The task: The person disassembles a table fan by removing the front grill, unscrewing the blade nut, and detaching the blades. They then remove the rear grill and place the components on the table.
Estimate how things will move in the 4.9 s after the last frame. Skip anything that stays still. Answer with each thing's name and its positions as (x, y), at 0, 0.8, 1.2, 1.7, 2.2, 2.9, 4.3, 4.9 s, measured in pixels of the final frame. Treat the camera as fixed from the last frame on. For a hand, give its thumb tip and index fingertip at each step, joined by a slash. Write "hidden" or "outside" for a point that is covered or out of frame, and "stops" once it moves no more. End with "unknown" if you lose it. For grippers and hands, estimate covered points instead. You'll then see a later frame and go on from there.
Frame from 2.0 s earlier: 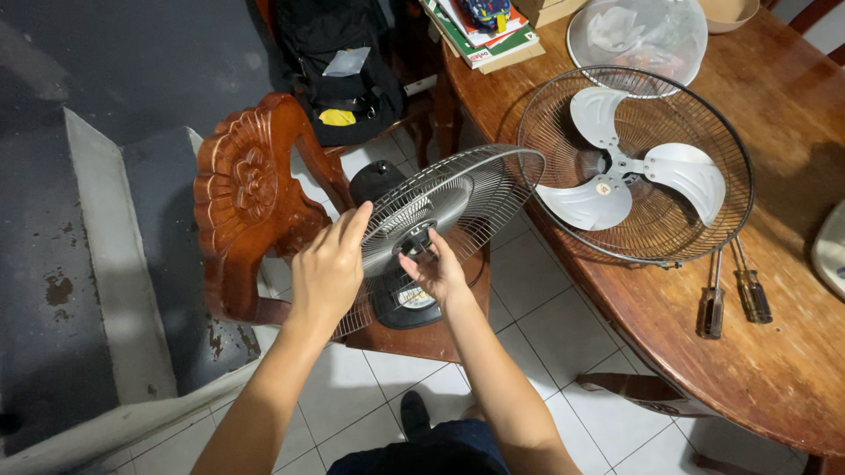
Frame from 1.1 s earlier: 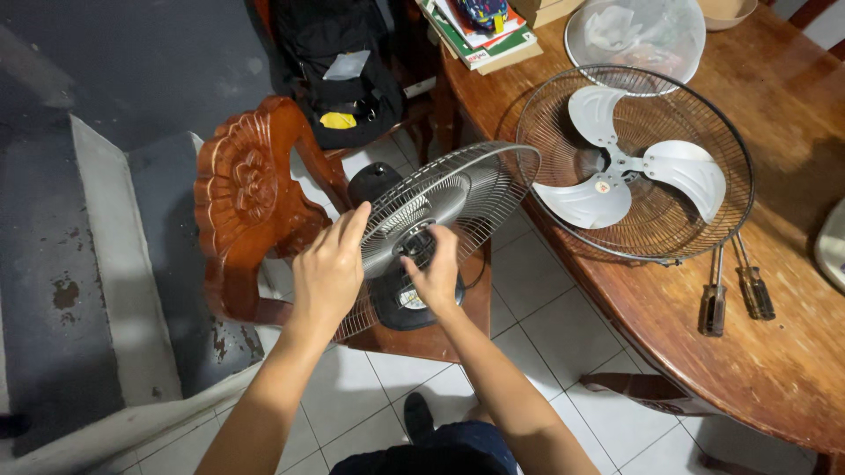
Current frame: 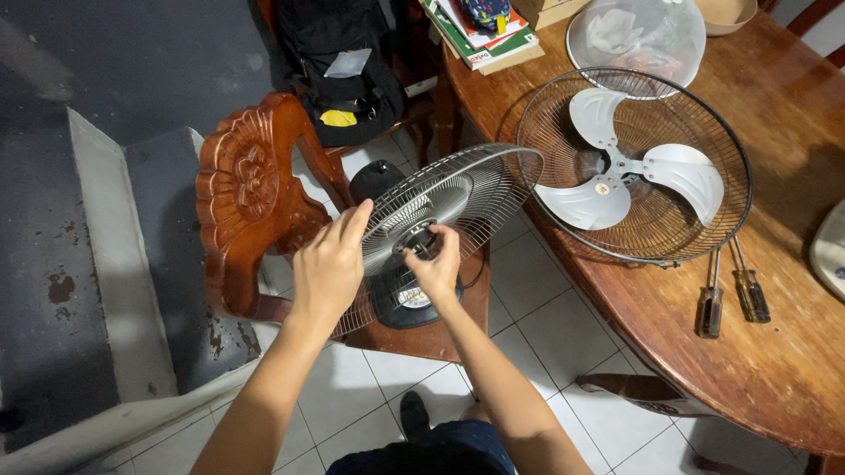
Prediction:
silver wire rear fan grill: (425, 227) (425, 227) (425, 226) (424, 228) (425, 234) (470, 264) (584, 183) (575, 188)
black plastic ring nut: (420, 244) (417, 244) (422, 243) (430, 273) (461, 283) (531, 332) (710, 197) (639, 206)
left hand: (355, 232)/(365, 201) (357, 232)/(367, 200) (356, 234)/(367, 201) (359, 233)/(366, 201) (365, 235)/(371, 205) (383, 230)/(388, 203) (500, 153)/(501, 156) (498, 168)/(483, 158)
right hand: (408, 251)/(431, 229) (435, 227)/(425, 248) (419, 239)/(430, 234) (417, 282)/(433, 253) (460, 280)/(465, 269) (528, 318)/(546, 324) (734, 185)/(726, 197) (633, 214)/(657, 190)

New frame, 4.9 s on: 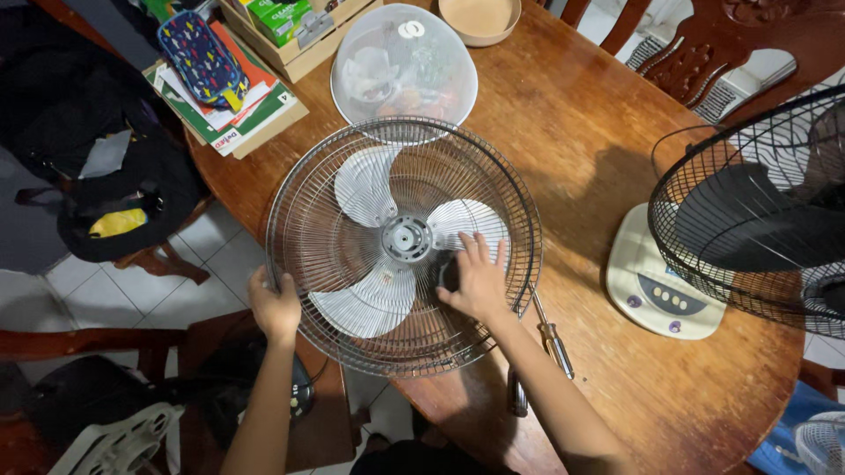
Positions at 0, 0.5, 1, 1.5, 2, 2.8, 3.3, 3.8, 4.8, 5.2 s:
silver wire rear fan grill: (404, 245) (401, 245) (390, 233) (427, 227) stops
black wire front fan grill: (779, 231) (779, 231) (779, 231) (779, 231) (779, 231) (841, 179) outside outside outside outside
cream table fan with grey blades: (739, 231) (739, 231) (739, 231) (739, 231) (739, 231) (708, 179) (721, 182) (755, 206) (760, 204) (736, 193)
left hand: (286, 276)/(266, 268) (285, 286)/(272, 276) (291, 270)/(247, 265) (485, 318)/(487, 283) (590, 296)/(592, 261) (614, 202)/(598, 173) (647, 220)/(623, 178) (622, 136)/(618, 143) (651, 92)/(611, 121) (613, 108)/(615, 120)
right hand: (443, 293)/(462, 257) (517, 252)/(556, 234) (551, 280)/(552, 270) (593, 406)/(597, 398) (706, 368)/(706, 358) outside outside outside outside outside

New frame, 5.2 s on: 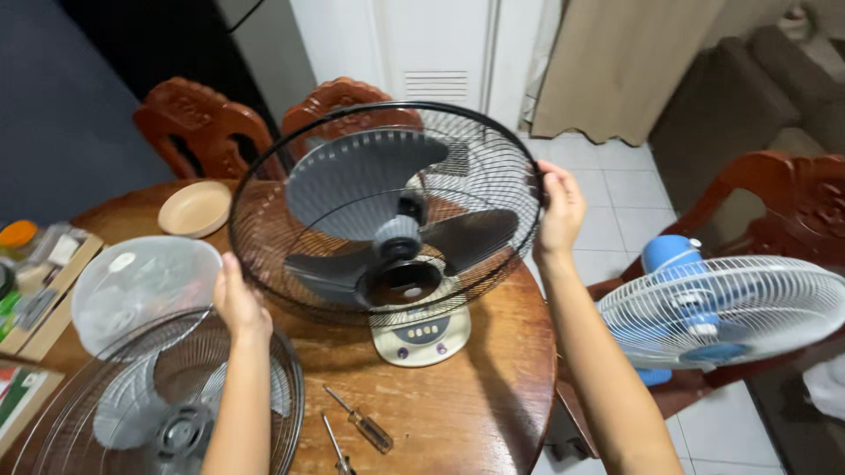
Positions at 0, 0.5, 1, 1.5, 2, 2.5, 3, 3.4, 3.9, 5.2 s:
black wire front fan grill: (389, 227) (397, 222) (408, 214) (399, 208) (388, 217) (384, 216) (385, 216) (378, 217) (376, 217) (392, 213)
left hand: (227, 257)/(241, 261) (224, 263)/(242, 258) (222, 261)/(243, 266) (210, 288)/(230, 281) (349, 317)/(361, 312) (363, 308)/(375, 294) (352, 311)/(358, 312) (299, 336)/(288, 320) (293, 326)/(290, 311) (310, 332)/(302, 317)
right hand: (551, 174)/(540, 163) (545, 131)/(536, 150) (550, 141)/(541, 160) (564, 202)/(554, 184) (523, 230)/(544, 197) (524, 233)/(543, 198) (527, 234)/(545, 200) (497, 280)/(485, 282) (499, 259)/(484, 285) (506, 284)/(504, 271)

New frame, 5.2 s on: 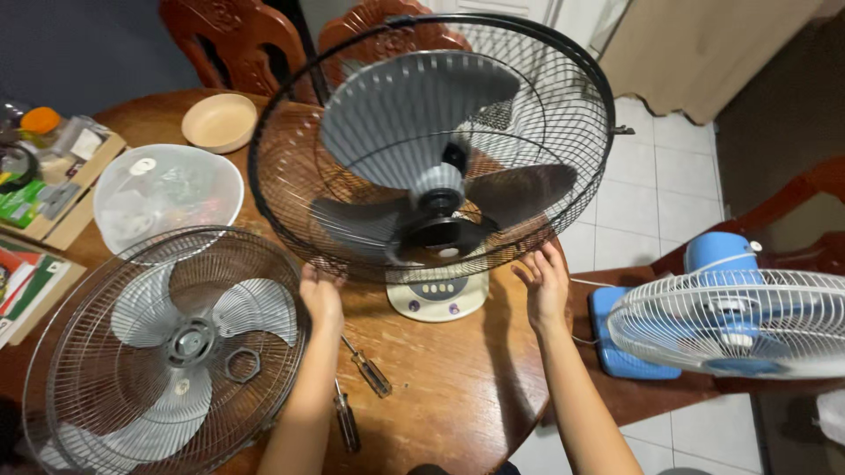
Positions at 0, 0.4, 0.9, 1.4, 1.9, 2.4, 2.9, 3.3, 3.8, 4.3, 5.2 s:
black wire front fan grill: (434, 164) (443, 163) (445, 164) (449, 170) (423, 164) (432, 170) (398, 275) (183, 421) (161, 377) (197, 365) (168, 358)
left hand: (328, 275)/(322, 259) (330, 270)/(329, 263) (268, 240)/(286, 235) (249, 214)/(253, 213) (233, 222)/(236, 227) (238, 228)/(245, 234) (201, 300)/(212, 289) (53, 409)/(104, 362) (116, 458)/(119, 447) (178, 456)/(156, 448) (345, 302)/(343, 282)
right hand: (539, 255)/(539, 240) (550, 243)/(543, 233) (561, 236)/(550, 235) (561, 237)/(550, 237) (559, 232)/(548, 228) (563, 229)/(559, 223) (562, 277)/(538, 287) (343, 441)/(353, 413) (237, 437)/(243, 430) (276, 435)/(274, 429) (428, 274)/(433, 262)

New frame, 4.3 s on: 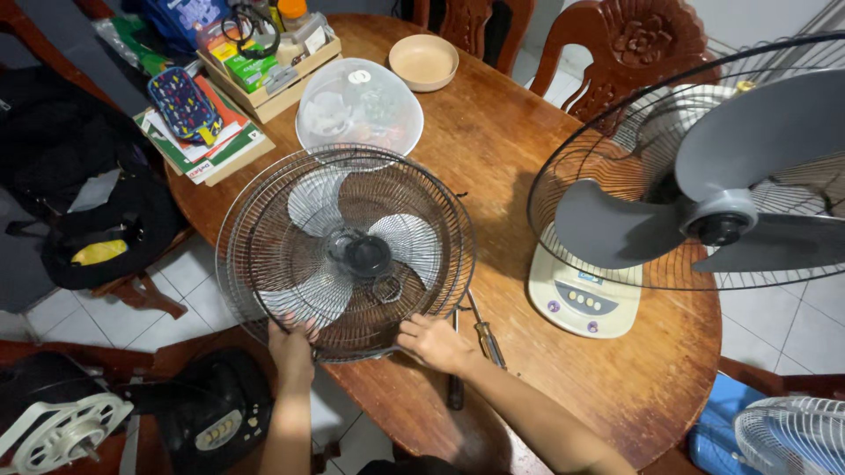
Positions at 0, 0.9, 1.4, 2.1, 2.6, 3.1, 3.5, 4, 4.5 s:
black wire front fan grill: (362, 257) (387, 243) stops
cream table fan with grey blades: (702, 215) (702, 215) (685, 206) (701, 205) stops
black blade cap nut: (722, 231) (722, 231) (717, 224) (722, 223) (742, 225) stops
left hand: (304, 323)/(287, 308) (523, 266)/(519, 246) (533, 224)/(531, 231) (559, 246)/(551, 254) stops
right hand: (407, 351)/(409, 344) (660, 281)/(675, 272) (697, 225)/(743, 221) (705, 220)/(736, 242) (729, 235)/(779, 231) (723, 242)/(768, 227) (716, 228)/(752, 238) (718, 232)/(755, 234) (719, 243)/(762, 231)

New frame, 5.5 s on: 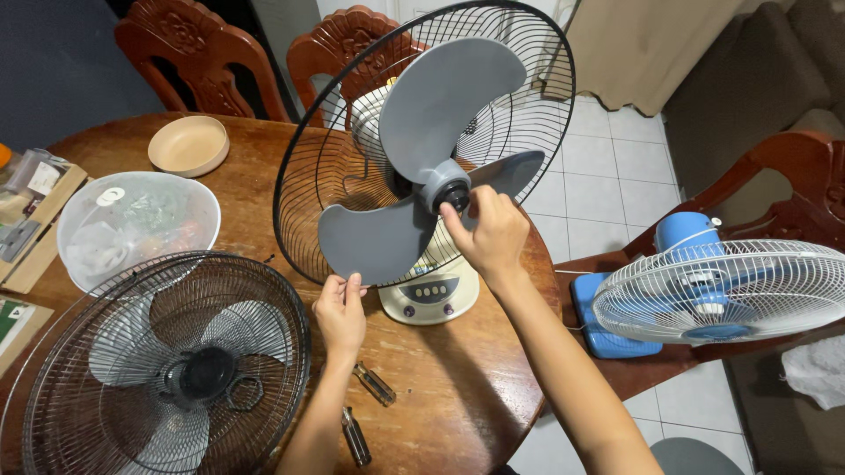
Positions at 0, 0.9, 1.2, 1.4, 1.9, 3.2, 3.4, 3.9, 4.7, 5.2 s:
right hand: (446, 204)/(470, 204) (440, 205)/(470, 207) (448, 220)/(464, 196) (446, 213)/(467, 195) (444, 223)/(464, 196) (444, 220)/(467, 194) (441, 215)/(467, 200) (445, 221)/(453, 196) (451, 221)/(460, 199) (456, 197)/(469, 218)

